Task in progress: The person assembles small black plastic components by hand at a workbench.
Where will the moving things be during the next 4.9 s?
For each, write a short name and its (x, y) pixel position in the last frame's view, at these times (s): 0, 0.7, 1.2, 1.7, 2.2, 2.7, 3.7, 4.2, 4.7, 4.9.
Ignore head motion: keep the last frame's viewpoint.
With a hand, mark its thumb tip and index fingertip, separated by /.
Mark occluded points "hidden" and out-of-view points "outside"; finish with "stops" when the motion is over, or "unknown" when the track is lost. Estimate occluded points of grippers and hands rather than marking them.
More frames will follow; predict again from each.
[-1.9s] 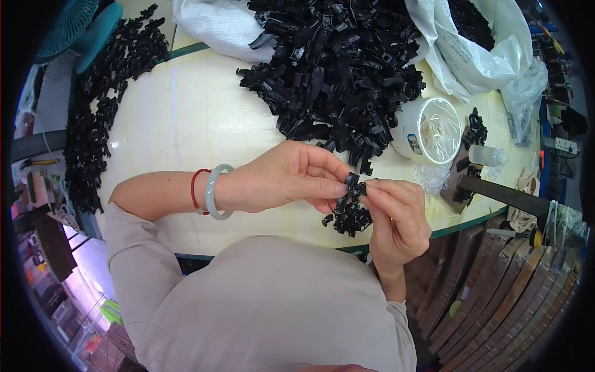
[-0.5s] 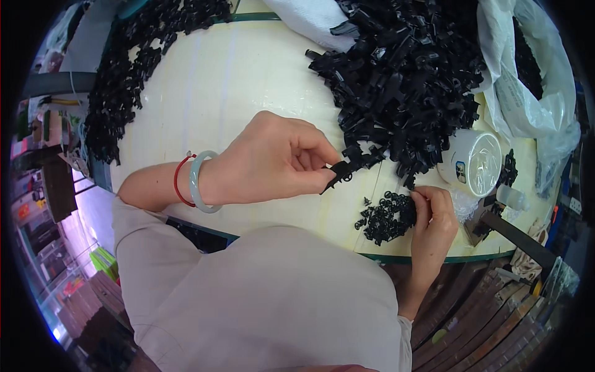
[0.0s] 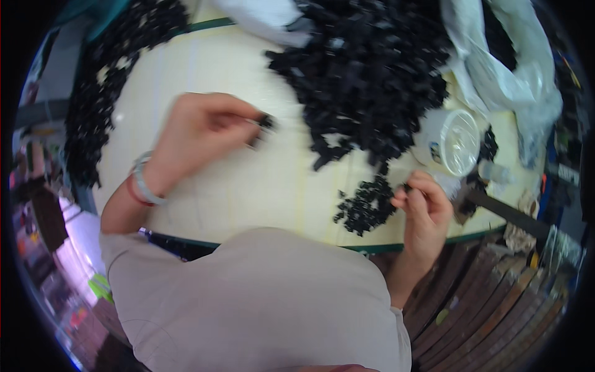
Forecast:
black plastic clip: (263, 127) (186, 80) stops
black plastic clip: hidden hidden (309, 144) (324, 166) (346, 192) (353, 186) (247, 125) (219, 112) hidden hidden
small black plastic pin: (406, 189) (423, 192) (463, 155) (470, 162) (386, 192) hidden hidden hidden hidden hidden
small black plastic pin: hidden hidden hidden hidden hidden hidden (382, 178) (400, 186) (417, 190) (422, 193)
left hand: (252, 131)/(255, 119) (243, 126)/(242, 105) (300, 150)/(308, 137) (310, 162)/(318, 154) (343, 195)/(354, 177) (340, 184)/(350, 184) (238, 122)/(239, 119) (216, 108)/(212, 101) (272, 78)/(269, 63) (274, 76)/(273, 63)
right hand: (411, 192)/(410, 182) (423, 202)/(427, 183) (467, 167)/(475, 154) (470, 171)/(478, 162) (380, 198)/(392, 188) unknown

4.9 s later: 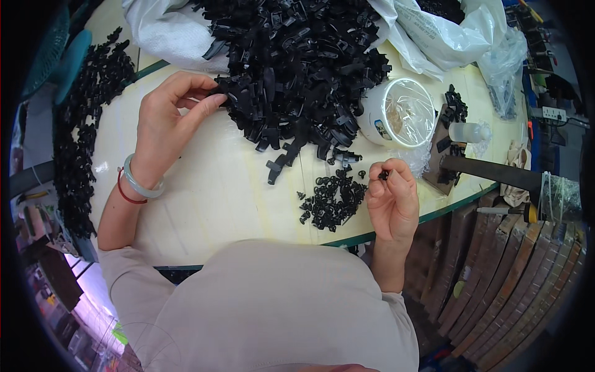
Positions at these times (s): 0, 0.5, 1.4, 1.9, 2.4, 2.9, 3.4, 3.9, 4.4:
black plastic clip: hidden (227, 68) (289, 196) (301, 198) (309, 183) (308, 183) (283, 184) (178, 152) (179, 151)
small black plastic pin: (383, 175) (410, 160) (411, 116) (415, 123) (326, 174) (316, 176) hidden hidden hidden
left hand: (215, 100)/(211, 89) (221, 77)/(222, 62) (284, 204)/(307, 175) (293, 203)/(304, 189) (298, 184)/(311, 174) (295, 184)/(308, 176) (272, 188)/(282, 173) (171, 157)/(170, 145) (205, 118)/(207, 94)
right hand: (394, 179)/(385, 162) (410, 166)/(411, 152) (415, 126)/(417, 115) (416, 131)/(419, 120) (328, 181)/(330, 169) (316, 184)/(320, 172) (344, 181)/(354, 160) (366, 182)/(358, 168) (384, 181)/(384, 171)

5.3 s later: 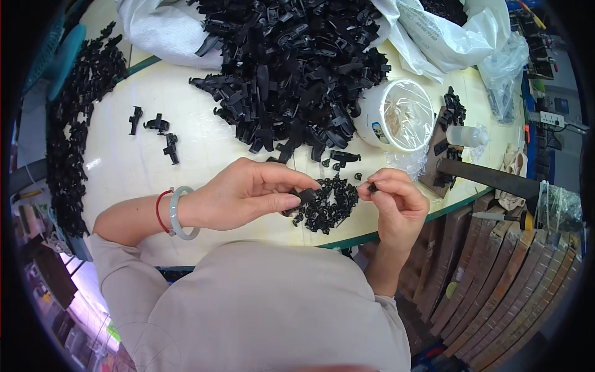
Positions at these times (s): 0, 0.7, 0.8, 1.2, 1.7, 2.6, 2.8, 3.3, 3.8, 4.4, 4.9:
black plastic clip: (302, 198) (296, 187) (295, 185) (293, 186) (287, 193) (279, 188) (277, 187) (274, 192) (270, 197) (292, 192) (299, 188)
small black plastic pin: (358, 176) (358, 176) (358, 176) (351, 183) (341, 193) (320, 197) (319, 194) (316, 186) (314, 210) (412, 122) (409, 131)
left hand: (292, 202)/(312, 187) (290, 193)/(305, 181) (287, 191)/(302, 177) (286, 190)/(309, 173) (319, 200)/(327, 205) (311, 197)/(315, 212) (311, 195)/(313, 205) (303, 200)/(308, 188) (306, 217)/(307, 218) (294, 191)/(322, 168) (297, 193)/(318, 179)
right hand: (373, 195)/(377, 182) (370, 183)/(376, 173) (374, 183)/(379, 172) (367, 179)/(368, 171) (344, 200)/(348, 183) (323, 200)/(319, 190) (322, 193)/(323, 185) (321, 185)/(322, 186) (320, 214)/(317, 201) (419, 131)/(423, 123) (414, 142)/(420, 131)

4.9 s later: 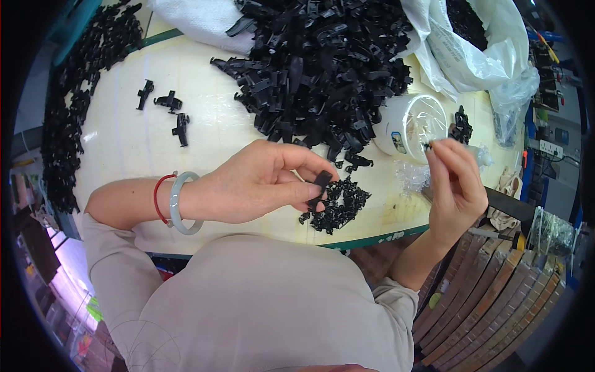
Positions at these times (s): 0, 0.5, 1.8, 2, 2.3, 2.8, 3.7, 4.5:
black plastic clip: (319, 187) (326, 186) (189, 126) stops
black plastic clip: hidden hidden (285, 162) (285, 162) (285, 162) (300, 167) (305, 186) (311, 196)
small black plastic pin: (427, 146) (346, 184) hidden hidden hidden hidden hidden hidden
small black plastic pin: hidden hidden (347, 167) (360, 175) (381, 188) (384, 195) (435, 156) (414, 170)
left hand: (313, 192)/(335, 180) (320, 187)/(337, 173) (175, 131)/(178, 111) (176, 130)/(180, 107) (270, 172)/(282, 152) (285, 179)/(288, 165) (294, 188)/(300, 177) (302, 195)/(318, 178)
right hand: (429, 156)/(436, 147) (343, 192)/(354, 180) (358, 183)/(358, 169) (362, 183)/(361, 174) (385, 193)/(388, 184) (384, 203)/(384, 187) (434, 162)/(444, 154) (406, 177)/(417, 165)

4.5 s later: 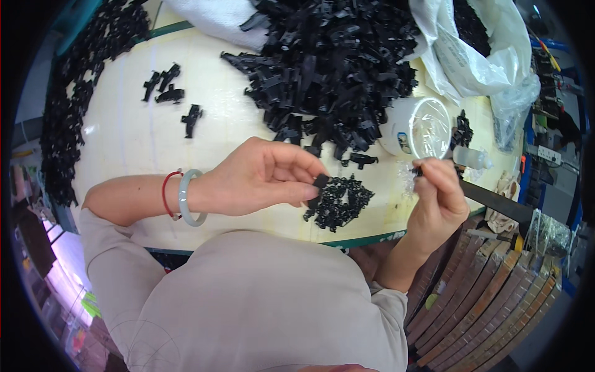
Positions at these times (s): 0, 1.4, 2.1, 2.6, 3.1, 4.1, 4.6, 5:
black plastic clip: (317, 193) (244, 150) (192, 117) stops
black plastic clip: hidden (298, 133) (298, 133) (293, 138) (303, 173) (307, 200) (310, 192) (320, 178)
small black plastic pin: hidden hidden hidden (380, 195) (382, 190) (436, 140) (435, 143) (389, 183)
left hand: (308, 192)/(323, 176) (239, 157)/(245, 143) (248, 150)/(254, 128) (283, 162)/(291, 144) (289, 173)/(298, 156) (301, 214)/(315, 194) (308, 207)/(323, 185) (328, 191)/(344, 171)
right hand: (409, 177)/(421, 165) (358, 189)/(374, 173) (322, 197)/(323, 192) (383, 203)/(383, 186) (387, 197)/(385, 179) (438, 151)/(446, 141) (434, 151)/(441, 141) (383, 189)/(393, 179)

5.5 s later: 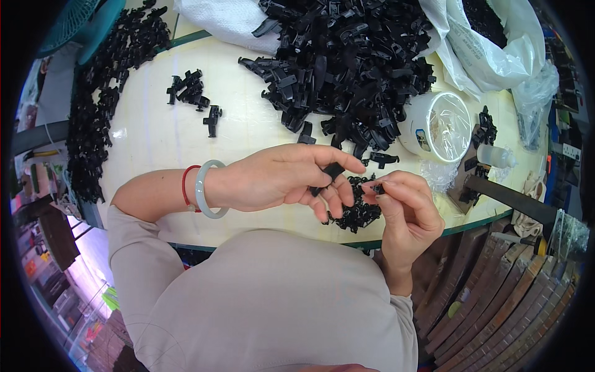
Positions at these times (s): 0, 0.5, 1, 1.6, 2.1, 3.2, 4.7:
black plastic clip: (326, 178) (344, 189) (345, 187) (344, 186) (218, 121) stops
black plastic clip: (306, 135) (306, 135) (306, 135) (306, 135) (306, 135) (332, 161) (323, 195)
small black plastic pin: (378, 188) (363, 188) (356, 183) hidden hidden hidden hidden
small black plastic pin: hidden hidden hidden hidden (370, 176) (415, 189) (360, 196)
left hand: (338, 168)/(362, 174) (336, 188)/(349, 191) (337, 188)/(351, 187) (329, 189)/(340, 181) (210, 128)/(211, 110) (299, 166)/(311, 158) (319, 191)/(339, 165)
right hand: (375, 196)/(383, 184) (359, 197)/(372, 184) (357, 193)/(365, 180) (368, 190)/(384, 172) (379, 186)/(385, 179) (414, 198)/(420, 185) (351, 212)/(359, 201)

